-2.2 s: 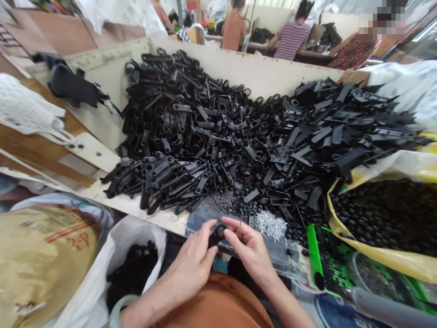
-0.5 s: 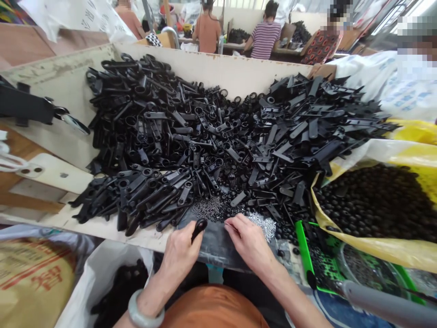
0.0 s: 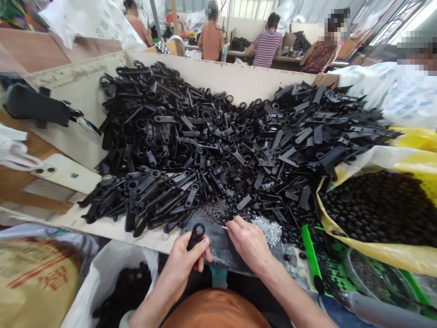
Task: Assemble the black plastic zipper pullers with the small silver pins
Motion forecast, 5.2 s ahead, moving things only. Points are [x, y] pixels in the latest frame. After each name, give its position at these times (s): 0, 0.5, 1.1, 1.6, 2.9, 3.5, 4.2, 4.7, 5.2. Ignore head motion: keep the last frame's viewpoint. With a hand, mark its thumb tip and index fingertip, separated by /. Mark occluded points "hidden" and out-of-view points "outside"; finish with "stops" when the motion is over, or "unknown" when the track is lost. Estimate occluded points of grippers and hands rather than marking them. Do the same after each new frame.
black ring-ended zipper puller body: [195, 237] [205, 238] [207, 241] [215, 237] [220, 244] [210, 242] [212, 246] [212, 248] [220, 253]
thin metal needle tool: [241, 234] [239, 234] [239, 235] hidden hidden hidden [219, 249] [217, 253] hidden
small silver pin: [225, 228] [220, 240] [221, 243] [228, 239] [224, 249] hidden hidden hidden hidden
left hand: [210, 236]/[206, 243] [221, 236]/[218, 246] [224, 241]/[220, 250] [230, 239]/[219, 249] [223, 250]/[226, 256] [215, 241]/[217, 240] [219, 243]/[220, 246] [220, 247]/[219, 251] [220, 256]/[224, 248]
right hand: [230, 226]/[227, 232] [222, 236]/[220, 242] [224, 241]/[223, 248] [232, 243]/[227, 241] [229, 249]/[223, 257] [236, 250]/[224, 245] [235, 259]/[222, 253] [229, 259]/[220, 254] unknown

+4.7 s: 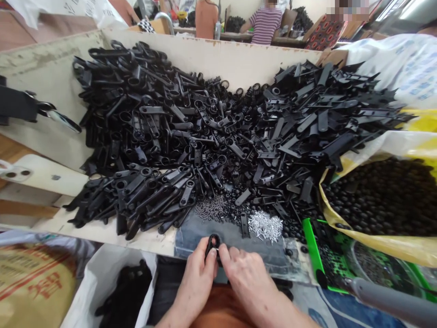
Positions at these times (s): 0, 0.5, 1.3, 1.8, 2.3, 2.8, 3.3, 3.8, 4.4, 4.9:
black ring-ended zipper puller body: [211, 247] [220, 252] [206, 240] [210, 234] [212, 232] [213, 230] [204, 227] [216, 239] [194, 234] [135, 180]
flat black plastic cover plate: [244, 224] [244, 224] [249, 233] [213, 233] [215, 235] [216, 233] [206, 231] [215, 242] [191, 232] hidden
left hand: [219, 246]/[219, 249] [219, 254]/[223, 246] [208, 238]/[212, 228] [211, 227]/[217, 223] [214, 225]/[216, 221] [219, 225]/[217, 221] [211, 220]/[209, 217] [218, 246]/[207, 219] [190, 241]/[185, 221] [137, 199]/[150, 184]

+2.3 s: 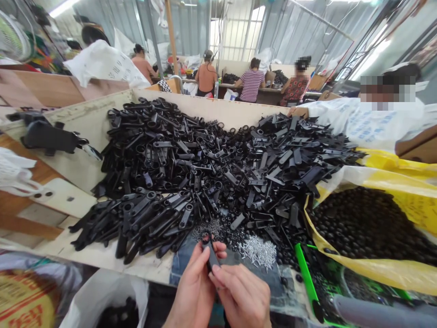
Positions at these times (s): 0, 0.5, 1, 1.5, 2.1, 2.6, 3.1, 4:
black ring-ended zipper puller body: [209, 252] [210, 251] [202, 248] [213, 262] [192, 255] [143, 202] [146, 198] hidden
flat black plastic cover plate: [212, 256] [213, 255] [203, 253] [211, 266] [190, 254] hidden hidden hidden
left hand: [211, 246]/[212, 243] [215, 245]/[214, 244] [208, 241]/[207, 240] [215, 270]/[205, 242] [188, 262]/[185, 242] [143, 220]/[155, 206] [150, 217]/[158, 207] [208, 242]/[211, 242]
right hand: [220, 274]/[213, 275] [223, 270]/[214, 268] [226, 274]/[221, 260] [212, 258]/[211, 251] [193, 253]/[195, 247] [190, 224]/[188, 220] [195, 200]/[194, 200] [232, 242]/[228, 243]

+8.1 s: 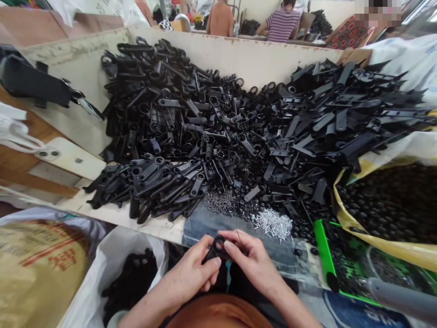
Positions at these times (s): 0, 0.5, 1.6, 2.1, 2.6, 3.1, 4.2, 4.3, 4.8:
black ring-ended zipper puller body: [215, 250] [215, 256] [205, 222] [202, 229] [202, 231] [198, 230] [213, 243] [215, 243] [221, 233]
small silver pin: hidden hidden hidden hidden hidden [223, 219] [226, 248] [227, 249] [237, 239]
left hand: [224, 258]/[222, 252] [228, 261]/[220, 247] [209, 219]/[208, 226] [215, 226]/[212, 233] [211, 228]/[208, 239] [211, 227]/[209, 234] [229, 248]/[222, 252] [232, 250]/[225, 252] [239, 236]/[234, 243]
right hand: [224, 242]/[216, 236] [223, 251]/[216, 240] [233, 213]/[228, 218] [231, 210]/[226, 216] [234, 220]/[229, 226] [227, 220]/[222, 226] [234, 250]/[228, 256] [234, 249]/[229, 255] [241, 241]/[237, 243]

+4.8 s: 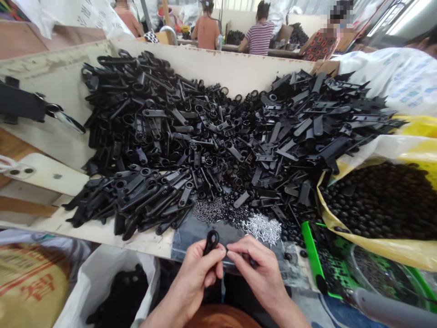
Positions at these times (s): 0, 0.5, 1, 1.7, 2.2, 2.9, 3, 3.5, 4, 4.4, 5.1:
black ring-ended zipper puller body: [210, 244] [214, 252] [217, 255] [219, 253] [212, 253] [210, 249] [210, 250] [210, 248] [210, 248] [210, 246] [205, 249]
thin metal needle tool: hidden hidden hidden hidden [220, 263] [218, 254] [218, 255] [217, 253] [217, 252] [216, 249] hidden
small silver pin: [226, 250] [229, 256] [225, 256] [222, 261] hidden hidden hidden hidden hidden hidden hidden
left hand: [228, 246]/[224, 254] [229, 254]/[220, 259] [226, 274]/[226, 249] [222, 266]/[226, 253] [216, 254]/[220, 250] [216, 249]/[218, 246] [215, 249]/[217, 245] [213, 249]/[215, 242] [217, 247]/[217, 245] [219, 245]/[216, 241] [212, 254]/[212, 243]
right hand: [230, 252]/[227, 254] [232, 258]/[230, 256] [229, 255]/[227, 253] [228, 254]/[225, 268] [224, 256]/[215, 256] [230, 265]/[221, 267] [229, 265]/[221, 269] [233, 263]/[220, 252] [230, 264]/[220, 247] [226, 269]/[218, 250] [242, 290]/[236, 298]

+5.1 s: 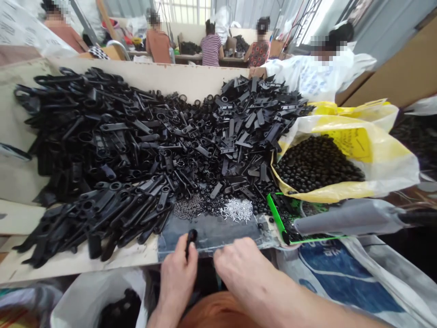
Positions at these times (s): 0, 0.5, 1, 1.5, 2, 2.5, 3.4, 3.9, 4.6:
black ring-ended zipper puller body: [190, 243] [184, 232] [189, 228] [196, 232] [196, 227] [202, 230] [200, 236] [196, 235] [201, 244]
flat black plastic cover plate: hidden hidden [218, 200] [198, 235] [198, 230] [200, 235] [197, 240] [192, 240] [198, 241]
thin metal needle tool: hidden hidden hidden hidden [207, 253] [214, 243] [225, 226] hidden hidden
left hand: [197, 246]/[197, 236] [190, 219]/[190, 218] [187, 223]/[192, 216] [194, 225]/[200, 217] [198, 226]/[193, 222] [202, 233]/[208, 230] [200, 240]/[203, 243] [194, 239]/[198, 240] [208, 247]/[210, 225]
right hand: [226, 265]/[222, 273] [212, 197]/[210, 191] [218, 207]/[215, 192] [206, 244]/[197, 229] [208, 242]/[196, 229] [199, 231]/[199, 234] [202, 231]/[202, 231] [194, 236]/[190, 236] [197, 253]/[199, 260]

